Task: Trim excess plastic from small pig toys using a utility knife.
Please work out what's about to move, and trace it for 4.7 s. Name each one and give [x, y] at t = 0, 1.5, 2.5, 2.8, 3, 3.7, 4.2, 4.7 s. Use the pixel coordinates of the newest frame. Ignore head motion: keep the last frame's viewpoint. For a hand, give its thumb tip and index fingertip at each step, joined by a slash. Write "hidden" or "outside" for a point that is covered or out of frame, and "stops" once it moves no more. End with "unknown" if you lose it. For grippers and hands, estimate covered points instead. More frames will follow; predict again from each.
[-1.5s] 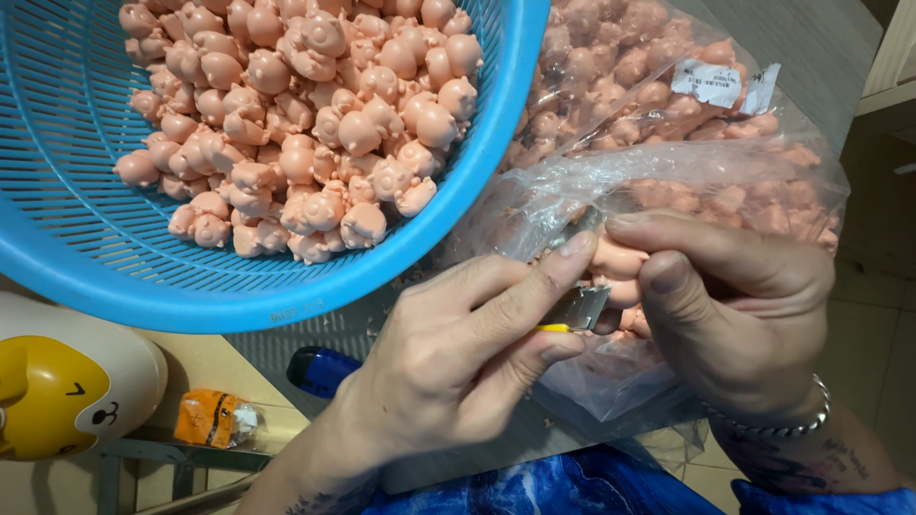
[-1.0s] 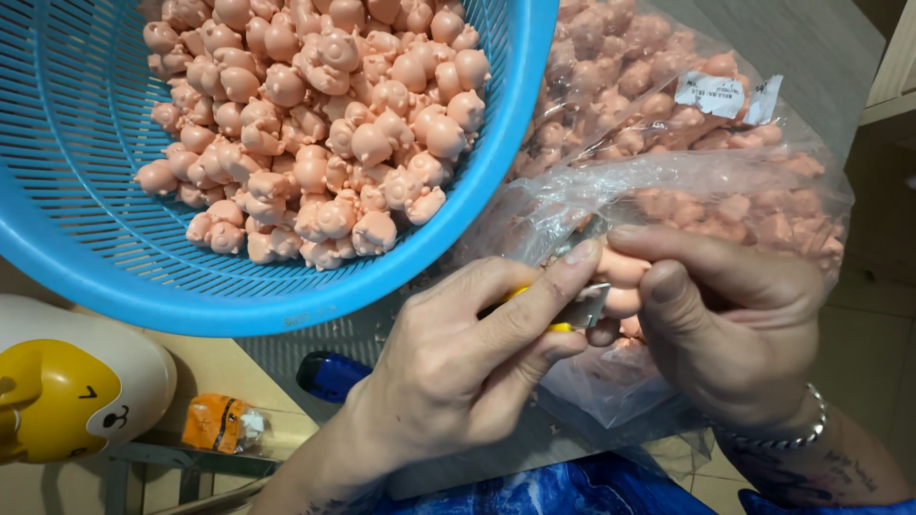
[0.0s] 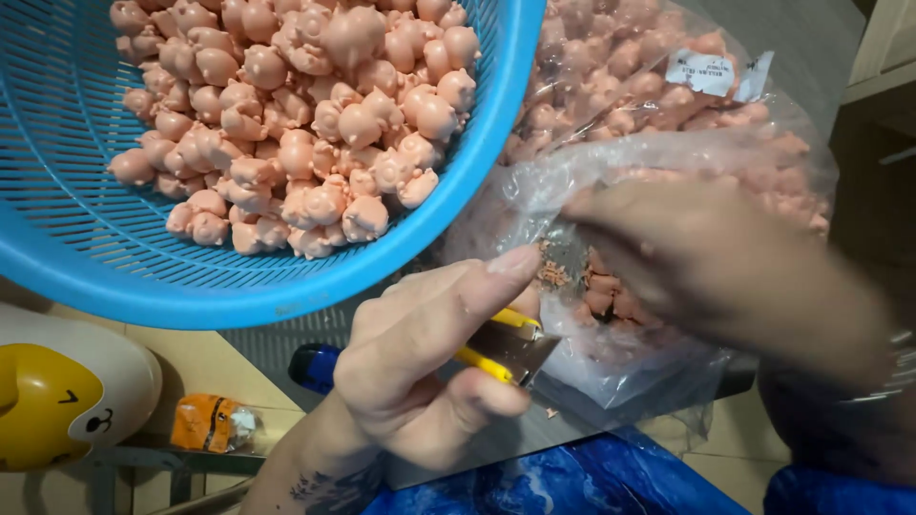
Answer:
yellow utility knife: [504, 346] [543, 300] [546, 303] [560, 304] [562, 307] [556, 308] [558, 310] [520, 324]
small pink pig toy: hidden [601, 230] [597, 276] [610, 247] [617, 258] [609, 268] [607, 273] [605, 246]
left hand: [524, 388]/[525, 257] [558, 324]/[562, 241] [565, 328]/[564, 256] [571, 336]/[571, 251] [573, 336]/[578, 262] [565, 341]/[576, 275] [562, 343]/[574, 273] [550, 353]/[535, 241]
right hand: [599, 253]/[572, 213] [620, 271]/[608, 178] [588, 309]/[616, 268] [655, 249]/[617, 196] [666, 260]/[620, 208] [640, 280]/[621, 226] [643, 277]/[616, 228] [632, 253]/[613, 199]

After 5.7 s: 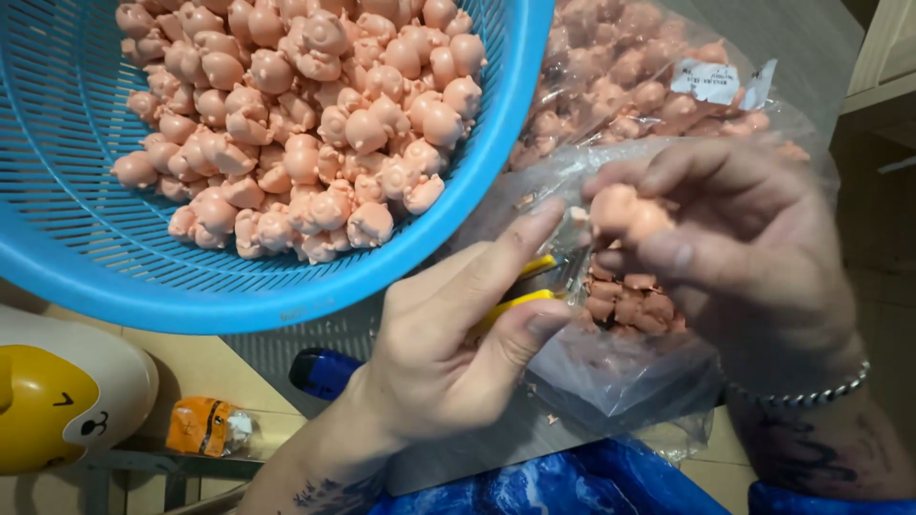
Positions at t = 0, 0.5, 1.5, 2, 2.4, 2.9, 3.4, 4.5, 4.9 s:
yellow utility knife: [535, 283] [549, 292] [547, 297] [563, 288] [564, 291] [557, 301] [562, 303] [533, 370] [521, 334]
small pink pig toy: [630, 216] [605, 246] [605, 263] [615, 234] [618, 244] [609, 259] [612, 263] [393, 95] [327, 58]
left hand: [567, 316]/[554, 210] [566, 322]/[565, 233] [571, 320]/[574, 243] [578, 324]/[580, 245] [576, 325]/[577, 238] [578, 336]/[573, 230] [571, 335]/[579, 248] [566, 423]/[564, 281] [556, 383]/[533, 250]
right hand: [662, 249]/[651, 188] [618, 297]/[612, 214] [593, 310]/[625, 270] [661, 236]/[621, 189] [660, 246]/[631, 185] [654, 262]/[616, 210] [649, 268]/[617, 215] [541, 145]/outside [597, 289]/[624, 269]

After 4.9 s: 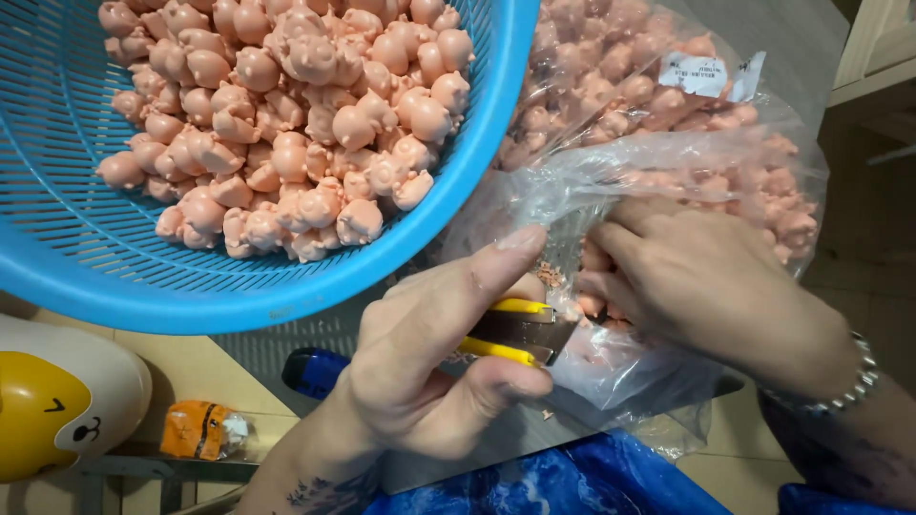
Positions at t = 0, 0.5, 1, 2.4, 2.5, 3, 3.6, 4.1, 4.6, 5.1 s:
yellow utility knife: [512, 330] [553, 292] [568, 291] [564, 286] [564, 289] [561, 294] [532, 317] [497, 325] [530, 330] [532, 238]
small pink pig toy: hidden [627, 246] [618, 247] [611, 245] [612, 249] [609, 258] [605, 222] [304, 72] stops
left hand: [549, 379]/[523, 245] [575, 323]/[574, 229] [585, 320]/[576, 230] [579, 318]/[576, 223] [579, 326]/[579, 221] [565, 326]/[579, 232] [558, 354]/[559, 223] [521, 365]/[519, 234] [546, 368]/[560, 257] [550, 263]/[531, 166]
right hand: [591, 283]/[618, 262] [615, 303]/[641, 209] [600, 298]/[627, 207] [659, 247]/[608, 197] [659, 253]/[613, 207] [648, 267]/[613, 216] [632, 227]/[611, 170] [546, 273]/[555, 238] [531, 294]/[525, 286] [615, 248]/[580, 189]

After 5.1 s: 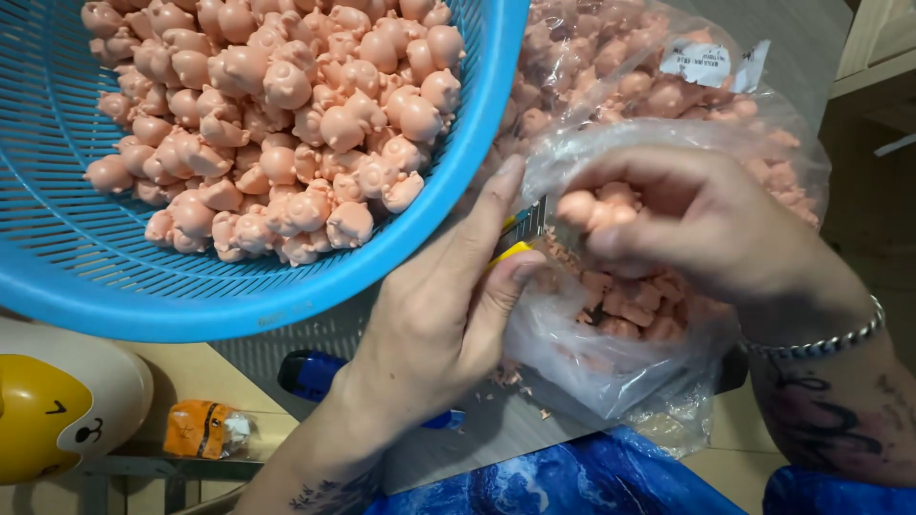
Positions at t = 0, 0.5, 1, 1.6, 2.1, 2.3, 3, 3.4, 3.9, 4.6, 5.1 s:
yellow utility knife: [515, 237] [500, 294] [489, 297] [549, 289] [554, 301] [557, 304] [552, 303] [549, 299] [548, 304] [538, 307] [528, 307]
small pink pig toy: [590, 212] [575, 266] [574, 230] [587, 254] [594, 270] [597, 273] [594, 249] [592, 254] [593, 261] stops
left hand: [535, 262]/[512, 167] [578, 302]/[544, 227] [572, 290]/[538, 232] [572, 310]/[546, 199] [577, 320]/[556, 217] [583, 321]/[558, 221] [578, 325]/[554, 206] [576, 322]/[554, 209] [570, 327]/[557, 220] [561, 339]/[566, 232] [557, 339]/[559, 227]
right hand: [603, 247]/[567, 190] [593, 307]/[573, 247] [583, 268]/[558, 205] [585, 294]/[581, 222] [595, 304]/[593, 241] [592, 312]/[589, 245] [619, 251]/[578, 211] [624, 256]/[584, 207] [618, 259]/[579, 214] [617, 270]/[572, 229] [614, 251]/[571, 222]

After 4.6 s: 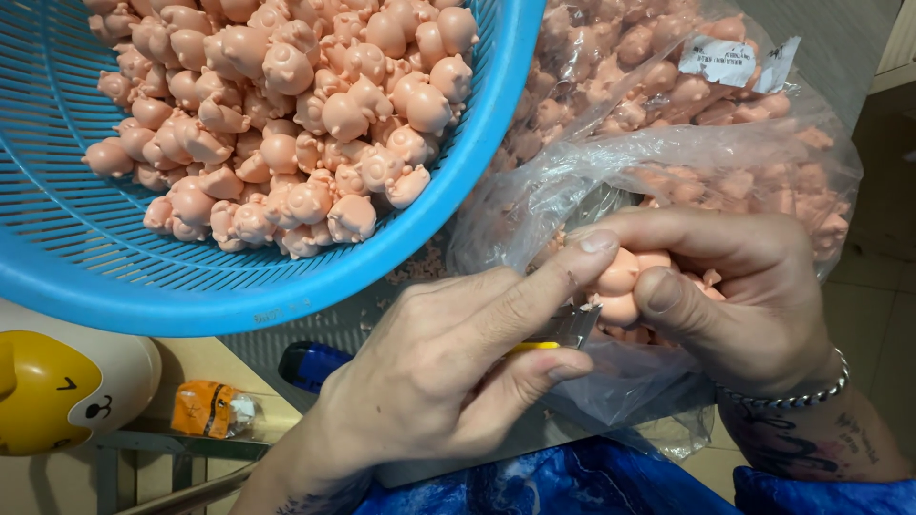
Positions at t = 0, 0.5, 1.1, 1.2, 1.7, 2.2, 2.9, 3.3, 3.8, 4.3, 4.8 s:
yellow utility knife: [555, 329] [544, 329] [487, 339] [487, 331] [520, 296] [536, 295] [543, 301] [549, 292] [554, 296] [550, 297] [545, 311]
small pink pig toy: [617, 286] [616, 277] [294, 15] [291, 5] [291, 5] hidden hidden hidden hidden hidden hidden
small pink pig toy: hidden hidden [557, 79] [559, 145] [604, 232] [600, 211] [607, 219] [616, 244] [614, 255] [603, 274] [601, 248]
small pink pig toy: hidden hidden [641, 195] [651, 236] [686, 261] [671, 289] [658, 294] [681, 278] [677, 281] hidden hidden
left hand: [578, 363]/[592, 250] [574, 366]/[585, 245] [504, 389]/[522, 288] [509, 380]/[526, 280] [543, 335]/[547, 221] [556, 332]/[562, 215] [548, 341]/[558, 217] [565, 328]/[554, 218] [571, 331]/[567, 228] [562, 322]/[568, 238] [572, 344]/[561, 218]
right hand: [643, 289]/[594, 237] [640, 266]/[594, 229] [578, 102]/[482, 21] [599, 135]/[502, 99] [622, 282]/[591, 160] [649, 195]/[588, 137] [637, 246]/[588, 180] [614, 296]/[635, 216] [613, 303]/[636, 229] [593, 313]/[612, 247] [646, 252]/[601, 190]

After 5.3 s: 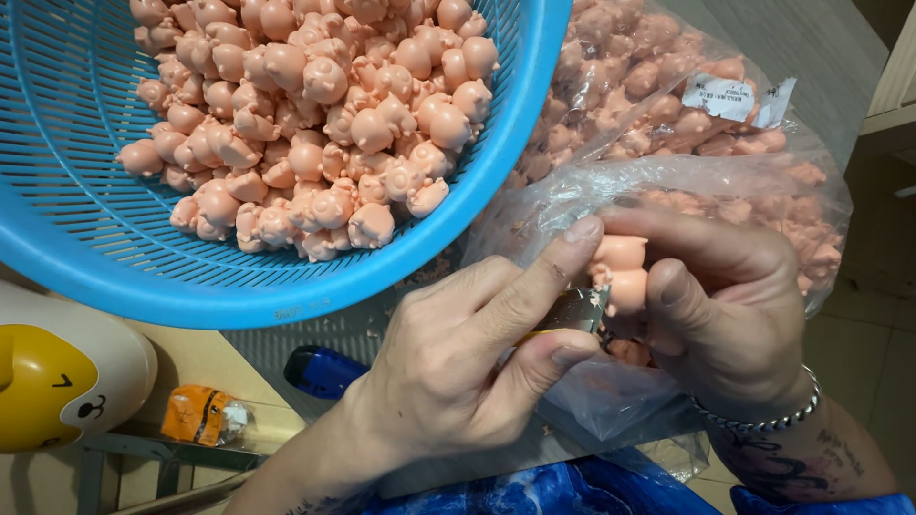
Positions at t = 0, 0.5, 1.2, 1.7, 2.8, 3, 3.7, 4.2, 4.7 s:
yellow utility knife: [571, 313] [567, 314] [564, 316] [552, 401] [538, 340] [522, 333] [568, 305] [559, 302] [554, 314]
small pink pig toy: [620, 272] [616, 270] [617, 269] [541, 129] [409, 145] stops
small pink pig toy: hidden hidden hidden hidden [626, 226] [625, 229] [616, 276] [613, 253] [612, 259]
left hand: [585, 340]/[584, 234] [584, 342]/[586, 232] [579, 342]/[586, 233] [578, 443]/[601, 303] [572, 372]/[576, 258] [572, 361]/[566, 239] [574, 336]/[582, 260] [565, 334]/[564, 242] [574, 342]/[569, 237]
right hand: [666, 280]/[615, 219] [659, 280]/[617, 216] [657, 279]/[619, 211] [543, 146]/[546, 89] [646, 272]/[640, 184] [633, 269]/[615, 171] [589, 323]/[599, 243] [638, 281]/[612, 204] [611, 318]/[607, 202]

